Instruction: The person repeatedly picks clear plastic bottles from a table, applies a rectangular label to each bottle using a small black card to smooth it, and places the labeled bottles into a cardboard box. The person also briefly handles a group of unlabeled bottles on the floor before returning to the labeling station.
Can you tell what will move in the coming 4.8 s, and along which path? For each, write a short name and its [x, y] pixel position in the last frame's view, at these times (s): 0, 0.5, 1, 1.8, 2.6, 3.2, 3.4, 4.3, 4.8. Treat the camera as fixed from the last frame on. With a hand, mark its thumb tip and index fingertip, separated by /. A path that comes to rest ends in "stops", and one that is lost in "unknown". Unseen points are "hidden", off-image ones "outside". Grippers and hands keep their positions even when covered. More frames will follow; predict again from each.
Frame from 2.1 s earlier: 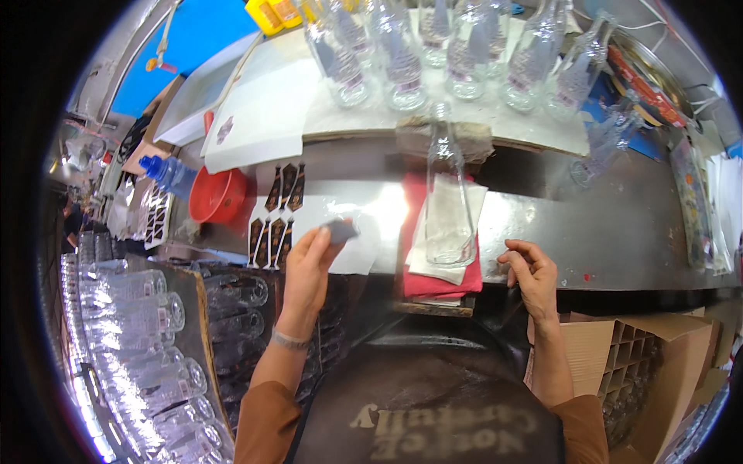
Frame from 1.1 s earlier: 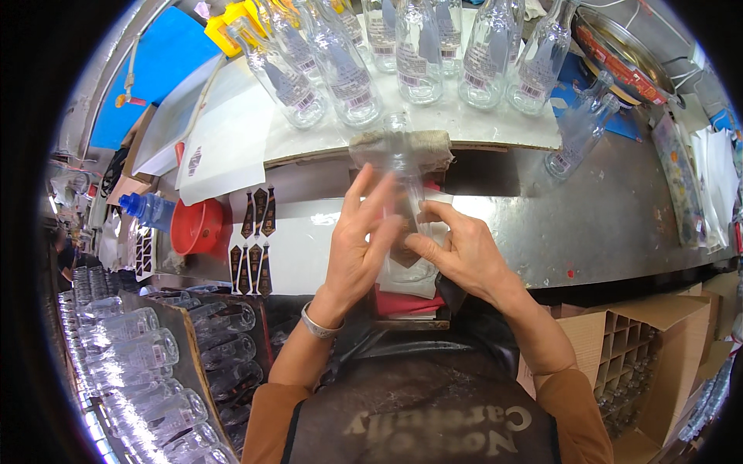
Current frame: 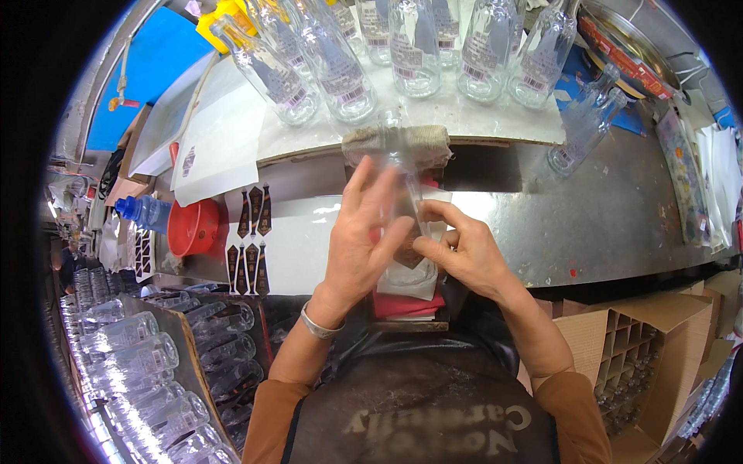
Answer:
clear glass bottle: [401, 203] [406, 195] [406, 193] [407, 201] [417, 198] [414, 203] [414, 203] [410, 203] [408, 208]
black smoothing card: [453, 292] [465, 299] [462, 299] [458, 231] [480, 207] [415, 134] [418, 197] [458, 195] [447, 222]
dark tie-shaped label: [406, 244] [411, 227] [411, 224] [412, 227] [419, 223] [416, 228] [417, 232] stops
left hand: [405, 220]/[388, 169] [396, 247]/[384, 201] [405, 247]/[385, 198] [419, 252]/[381, 195] [423, 251]/[385, 195] [424, 254]/[386, 196] [414, 258]/[377, 201] [399, 152]/[401, 168] [388, 159]/[412, 172]
right hand: [418, 243]/[426, 209] [432, 235]/[430, 220] [427, 238]/[430, 221] [414, 162]/[419, 187] [494, 170]/[475, 176] [417, 137]/[404, 110] [428, 208]/[412, 196] [465, 159]/[448, 162] [419, 164]/[420, 183]

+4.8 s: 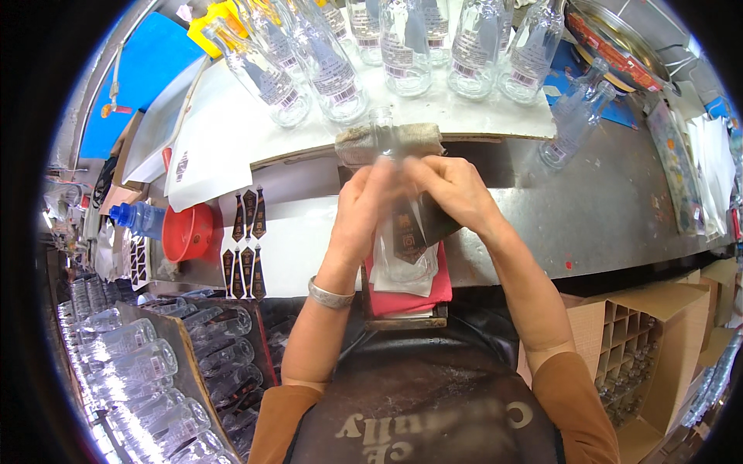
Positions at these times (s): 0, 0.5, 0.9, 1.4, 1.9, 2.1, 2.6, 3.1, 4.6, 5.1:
black smoothing card: [439, 218] [397, 178] [404, 217] [442, 291] [405, 230] [383, 230] [410, 213] [466, 285] [479, 271] [456, 271]
transparent barcode label: [181, 166] [181, 166] [181, 166] [181, 166] [181, 166] [181, 166] [181, 166] [181, 166] [225, 173] [221, 181]
left hand: [378, 158]/[403, 171] [412, 287]/[356, 200] [411, 281]/[362, 210] [405, 281]/[363, 215] [419, 279]/[352, 215] [419, 276]/[350, 214] [414, 278]/[352, 215] [418, 273]/[364, 205] [240, 190]/[224, 169] [236, 194]/[224, 178]
right hand: [409, 162]/[411, 181] [407, 202]/[396, 192] [425, 226]/[413, 214] [441, 282]/[427, 264] [401, 217]/[394, 205] [393, 222]/[390, 208] [420, 225]/[411, 206] [441, 231]/[426, 230] [463, 256]/[464, 236] [431, 283]/[442, 227]

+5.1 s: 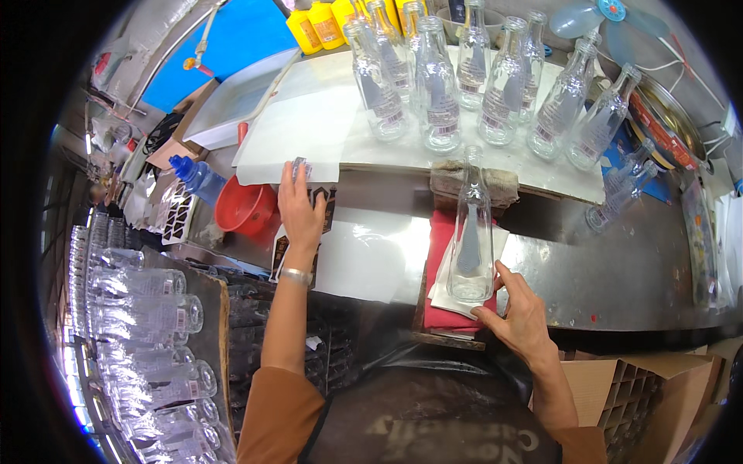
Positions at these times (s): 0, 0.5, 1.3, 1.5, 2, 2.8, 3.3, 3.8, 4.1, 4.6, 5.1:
black smoothing card: [503, 304] [500, 316] [496, 335] [509, 309] [496, 305] [496, 307] [498, 305] [510, 222] [509, 201] [472, 200] [465, 268]
transparent barcode label: [301, 169] [301, 173] [487, 254] [486, 256] [476, 253] [474, 254] [475, 255] [482, 256] [476, 256] [483, 256] hidden
left hand: [311, 186]/[304, 168] [309, 185]/[303, 169] [466, 307]/[480, 267] [464, 267]/[473, 231] [459, 258]/[468, 219] unknown
right hand: [478, 311]/[499, 263] [475, 308]/[497, 259] [480, 306]/[495, 263] [495, 265]/[496, 239] [479, 254]/[485, 233] [481, 258]/[480, 241] [489, 252]/[483, 244] [511, 229]/[512, 206] [504, 212]/[503, 188] [469, 229]/[470, 219] [484, 257]/[486, 248]

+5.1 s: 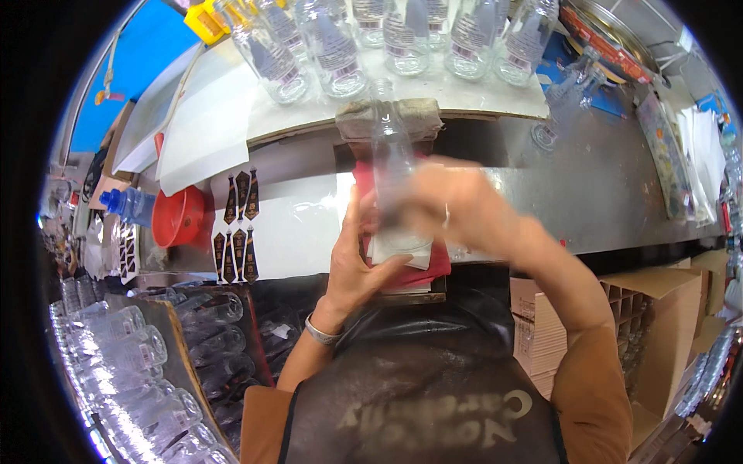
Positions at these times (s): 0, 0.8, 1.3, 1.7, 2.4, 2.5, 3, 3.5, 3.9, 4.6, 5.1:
clear glass bottle: [395, 174] [393, 173] [392, 181] [416, 190] [577, 156] [574, 159] [586, 164] stops
black smoothing card: [395, 216] [380, 204] [452, 238] [498, 203] [608, 178] [610, 180] [517, 244] [512, 226] [509, 224] [514, 224] [518, 225]
white paper sheet: [206, 130] [206, 130] [206, 130] [206, 130] [206, 130] [206, 130] [206, 130] [196, 122] [190, 123] [407, 79] [697, 93]
left hand: [407, 257]/[357, 184] [411, 256]/[368, 189] [373, 171]/[360, 150] [423, 213]/[394, 150] [379, 247]/[368, 195] [372, 254]/[361, 206] [270, 245]/[238, 231] [190, 142]/[198, 140] [194, 137]/[177, 144] [499, 262]/[505, 206] [457, 245]/[470, 207]
right hand: [414, 198]/[414, 188] [394, 215]/[391, 203] [465, 236]/[449, 214] [440, 133]/[437, 101] [602, 127]/[613, 123] [605, 132]/[617, 121] [514, 201]/[518, 188] [509, 205]/[516, 190] [507, 211]/[512, 196] [536, 183]/[530, 126] unknown

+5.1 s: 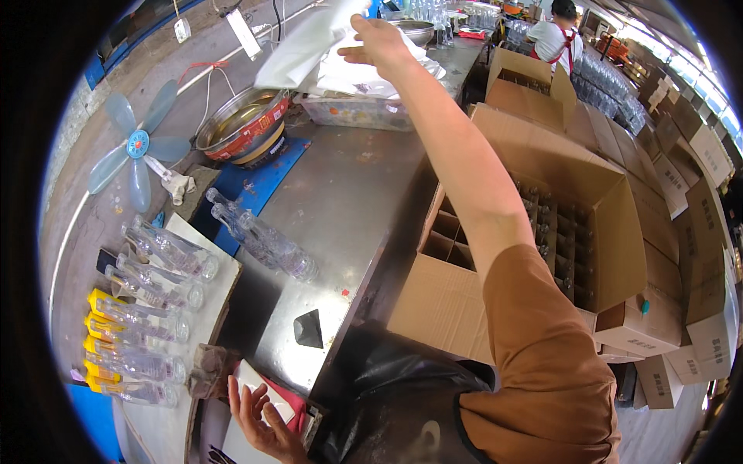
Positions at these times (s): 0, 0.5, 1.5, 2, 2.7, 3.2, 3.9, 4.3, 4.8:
white paper sheet: [308, 49] [362, 65] stops
left hand: [259, 403]/[240, 384] [236, 405]/[222, 387] [279, 432]/[268, 415] [294, 395]/[285, 381] [306, 382]/[299, 368] [311, 381]/[305, 369] [319, 383]/[312, 372] [312, 410]/[303, 397] [159, 417]/[133, 414]
right hand: [345, 22]/[345, 29] [362, 224]/[371, 220] [451, 293]/[450, 275] [456, 291]/[453, 278] [437, 304]/[436, 291] [434, 308]/[434, 295] [432, 316]/[427, 306] [420, 312]/[412, 298] [279, 223]/[269, 192]

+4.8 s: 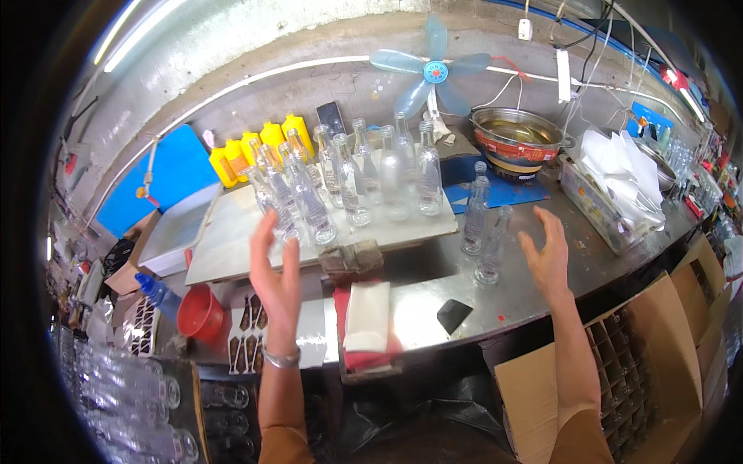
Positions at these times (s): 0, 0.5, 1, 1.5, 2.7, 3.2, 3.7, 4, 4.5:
clear glass bottle: [492, 249] [492, 249] [513, 248] [537, 249] hidden hidden hidden hidden hidden
clear glass bottle: [475, 220] [475, 220] [475, 220] [493, 243] hidden hidden hidden hidden hidden
clear glass bottle: [476, 191] [476, 191] [476, 191] [473, 222] hidden hidden hidden hidden hidden
left hand: [293, 242]/[274, 215] [294, 173]/[295, 166] [317, 161]/[310, 148] [356, 176]/[350, 163] unknown
right hand: [523, 236]/[535, 212] [500, 204]/[501, 199] [487, 197]/[489, 187] [494, 207]/[492, 199] unknown

